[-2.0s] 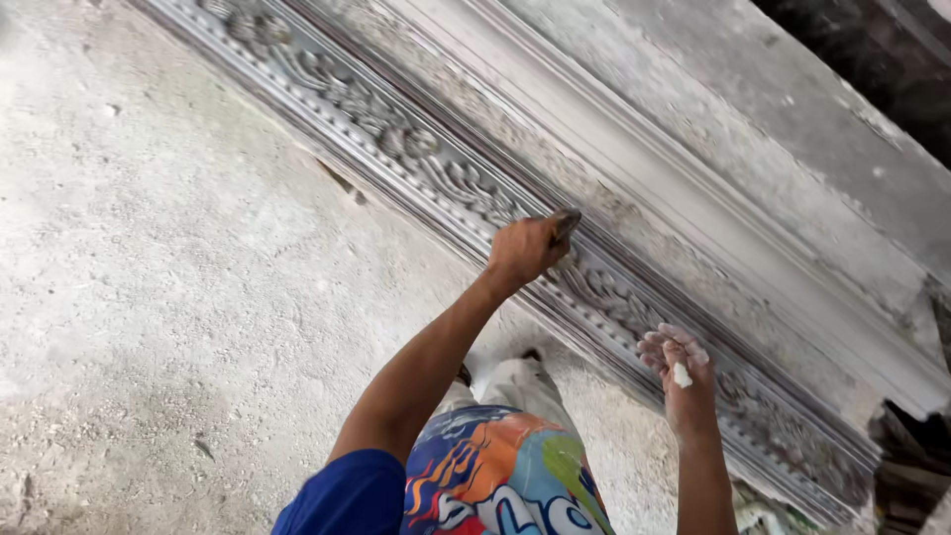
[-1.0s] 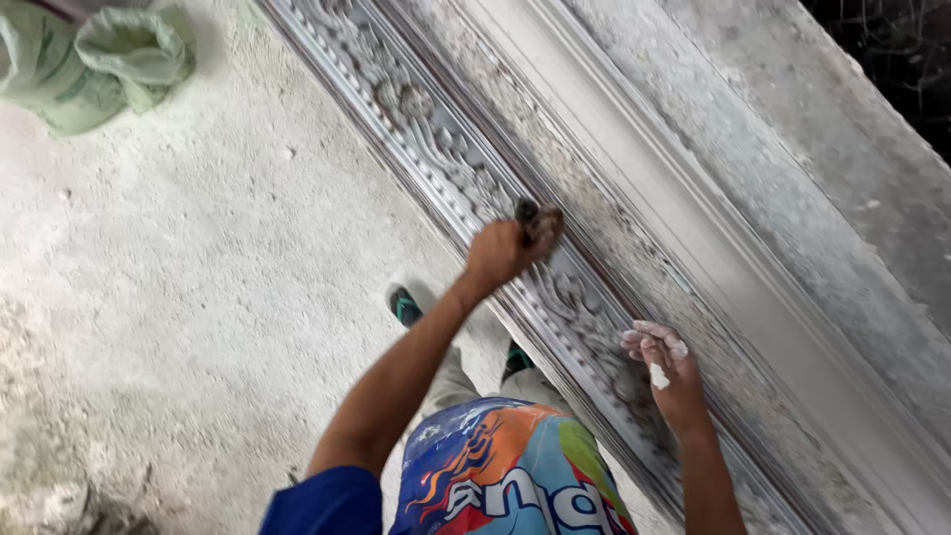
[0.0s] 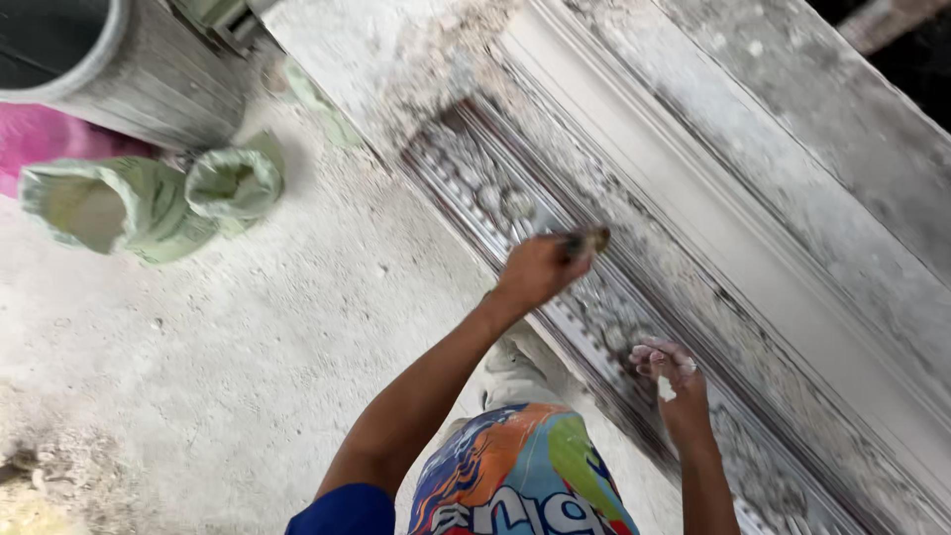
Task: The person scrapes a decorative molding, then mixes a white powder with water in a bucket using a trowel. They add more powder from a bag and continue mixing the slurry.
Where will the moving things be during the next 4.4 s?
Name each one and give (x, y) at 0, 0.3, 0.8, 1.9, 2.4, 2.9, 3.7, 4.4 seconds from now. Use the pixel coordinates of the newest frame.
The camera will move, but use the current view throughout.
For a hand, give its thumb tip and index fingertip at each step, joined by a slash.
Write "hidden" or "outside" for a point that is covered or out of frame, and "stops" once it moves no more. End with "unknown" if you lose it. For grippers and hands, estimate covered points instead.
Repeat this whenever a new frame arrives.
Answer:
paintbrush with yellow bristles: (582, 242) (477, 167) (416, 87) outside stops
left hand: (583, 261)/(579, 242) (497, 213)/(493, 189) (461, 173)/(464, 166) outside outside outside outside outside
right hand: (655, 348)/(643, 340) (599, 276)/(589, 269) (547, 197)/(543, 201) (477, 90)/(485, 89) outside outside outside outside

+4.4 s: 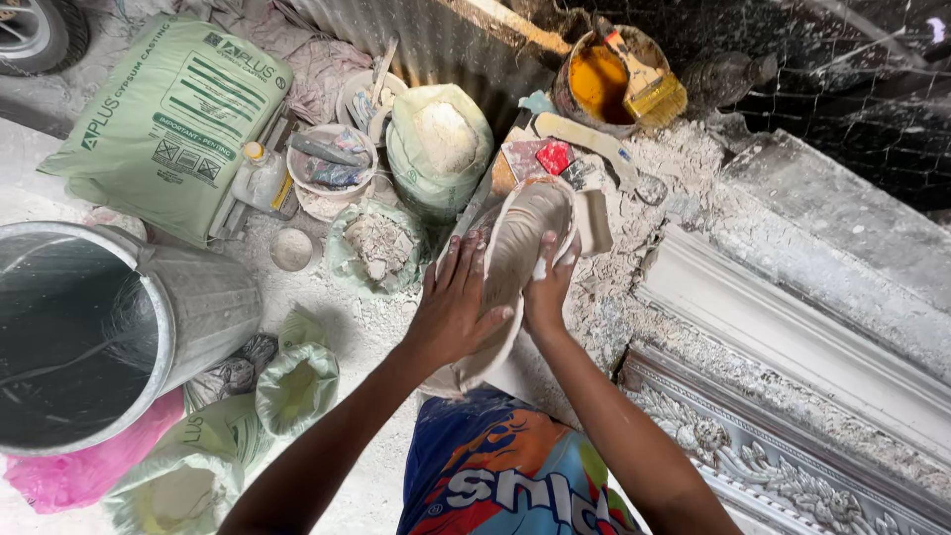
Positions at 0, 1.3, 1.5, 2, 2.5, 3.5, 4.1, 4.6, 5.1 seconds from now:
plaster-coated orange bucket: (505, 282) (492, 281) (488, 277) (500, 274) (545, 360) (516, 333) (499, 365) (538, 276) (532, 311)
left hand: (506, 308)/(477, 243) (407, 254)/(402, 221) (360, 212)/(380, 198) (396, 280)/(436, 258) (424, 307)/(465, 286) (437, 287)/(477, 285) (448, 314)/(487, 316) (446, 267)/(477, 259) (460, 267)/(493, 262)
right hand: (549, 225)/(572, 209) (617, 236)/(573, 225) (614, 293)/(568, 266) (539, 298)/(542, 274) (572, 320)/(550, 297) (579, 329)/(556, 302) (572, 361)/(546, 330) (608, 319)/(579, 294) (592, 310)/(559, 286)

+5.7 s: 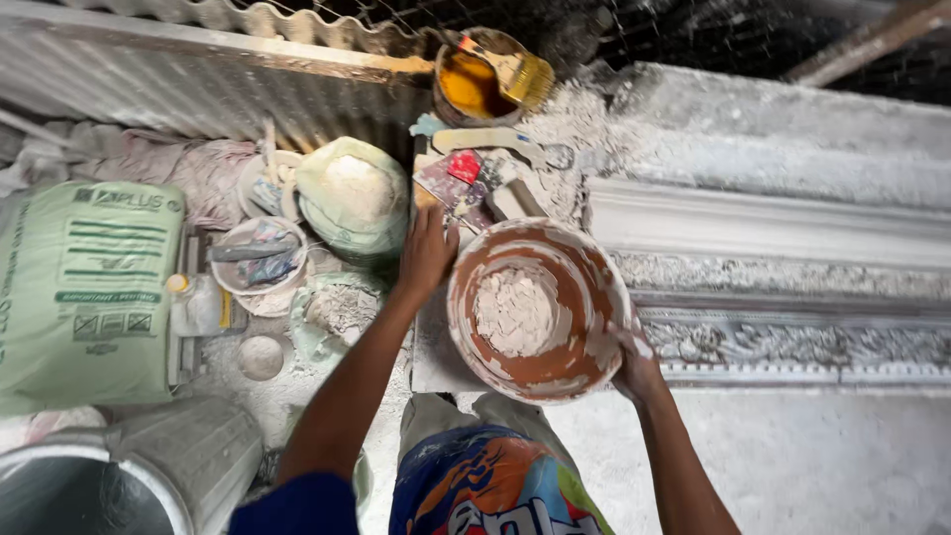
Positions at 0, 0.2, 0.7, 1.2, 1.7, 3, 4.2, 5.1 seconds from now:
plaster-coated orange bucket: (538, 309) (528, 316) (473, 301) (445, 282) (438, 282) (434, 282) (422, 281) (443, 249)
putty knife with purple handle: (470, 202) (470, 197) (378, 286) (435, 295) (425, 252) (369, 235) (333, 242) (445, 218)
left hand: (460, 223)/(445, 200) (466, 210)/(459, 181) (365, 339)/(356, 315) (448, 309)/(440, 294) (435, 288)/(436, 294) (376, 280)/(373, 275) (303, 268)/(315, 250) (450, 254)/(438, 244)
right hand: (610, 323)/(596, 305) (616, 314)/(613, 298) (529, 260)/(510, 226) (460, 232)/(442, 214) (442, 227)/(417, 197) (409, 227)/(402, 201) (388, 223)/(387, 200) (467, 158)/(486, 161)

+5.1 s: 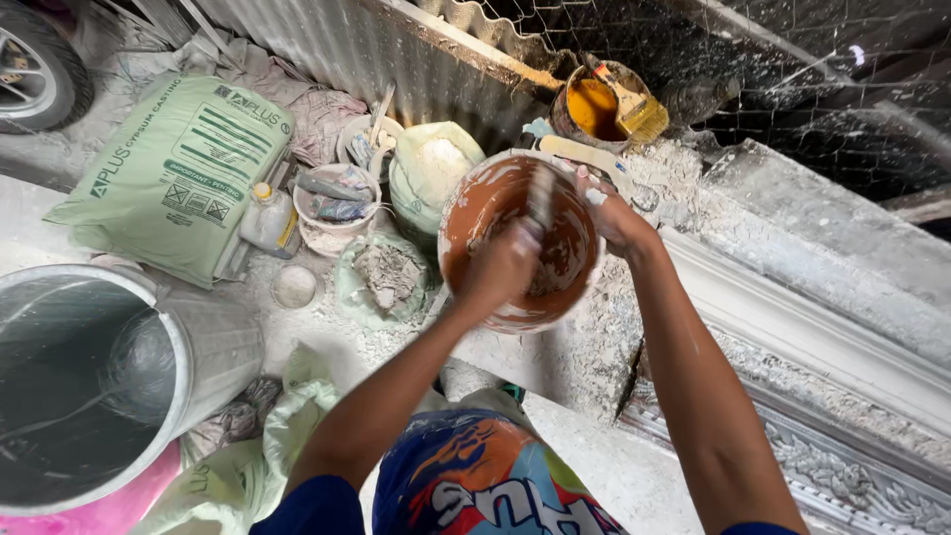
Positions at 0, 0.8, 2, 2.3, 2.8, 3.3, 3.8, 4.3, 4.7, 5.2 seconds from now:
plaster-coated orange bucket: (520, 241) (511, 231) (637, 299) (620, 272) (611, 295) (627, 304) (554, 307) (497, 288) (487, 286) (480, 292)
putty knife with purple handle: (536, 211) (551, 189) (461, 283) (481, 321) (430, 306) (392, 353) (410, 232) (473, 338) (463, 327) (459, 332)
left hand: (528, 244)/(519, 234) (543, 195)/(524, 170) (468, 283)/(475, 278) (482, 315)/(471, 296) (458, 328)/(425, 308) (391, 376)/(388, 352) (404, 262)/(392, 241) (464, 366)/(464, 349) (454, 356)/(450, 348) (464, 350)/(452, 352)
right hand: (578, 166)/(586, 180) (579, 148)/(546, 162) (712, 326)/(694, 308) (698, 292)/(676, 274) (688, 306)/(677, 276) (702, 331)/(697, 297) (636, 311)/(642, 276) (532, 263)/(532, 232) (525, 256)/(522, 222) (506, 261)/(501, 224)

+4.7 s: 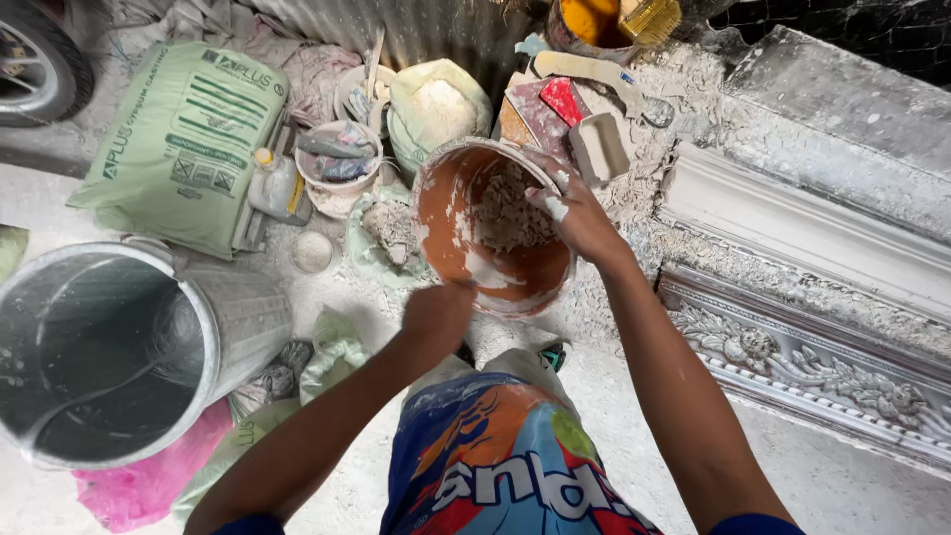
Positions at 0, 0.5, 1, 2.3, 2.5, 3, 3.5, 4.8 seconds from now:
plaster-coated orange bucket: (495, 227) (487, 234) (490, 225) (533, 240) (533, 243) (547, 227) (566, 224) (557, 183)
putty knife with purple handle: (475, 275) (472, 281) (458, 269) (598, 288) (586, 293) (599, 273) (592, 280) (603, 200)
left hand: (468, 306)/(464, 298) (478, 299)/(466, 301) (463, 317)/(455, 309) (581, 343)/(564, 318) (591, 342)/(574, 310) (609, 284)/(611, 276) (593, 303)/(582, 294) (563, 226)/(572, 219)
right hand: (532, 190)/(527, 153) (512, 197)/(504, 158) (525, 192)/(517, 152) (603, 224)/(609, 193) (604, 229)/(613, 197) (631, 215)/(645, 189) (674, 212)/(652, 203) (689, 112)/(633, 108)

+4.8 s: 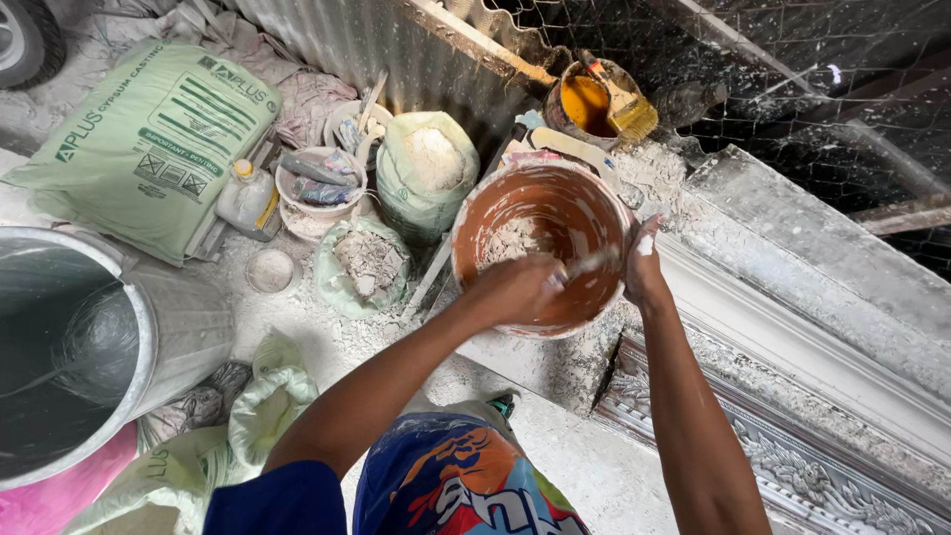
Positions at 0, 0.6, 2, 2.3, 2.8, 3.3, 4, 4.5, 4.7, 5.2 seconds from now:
plaster-coated orange bucket: (541, 245) (523, 257) (528, 290) (531, 290) (515, 282) (496, 289) (480, 288) (475, 282) (475, 277) (470, 267)
putty knife with purple handle: (581, 267) (573, 261) (558, 296) (560, 306) (543, 298) hidden hidden hidden hidden hidden
left hand: (543, 285)/(550, 280) (548, 275)/(542, 274) (569, 303)/(566, 321) (562, 272)/(574, 293) (558, 263)/(565, 289) (511, 294)/(508, 298) (485, 287)/(488, 270) (473, 302)/(471, 308) (460, 263)/(459, 268) (445, 266)/(437, 274)
right hand: (664, 206)/(613, 191) (627, 212)/(583, 203) (621, 277)/(603, 256) (621, 270)/(597, 257) (601, 261)/(588, 250) (543, 245)/(535, 234) (499, 229)/(496, 222) (481, 220)/(478, 217) (490, 212)/(488, 205) (495, 200)/(495, 190)

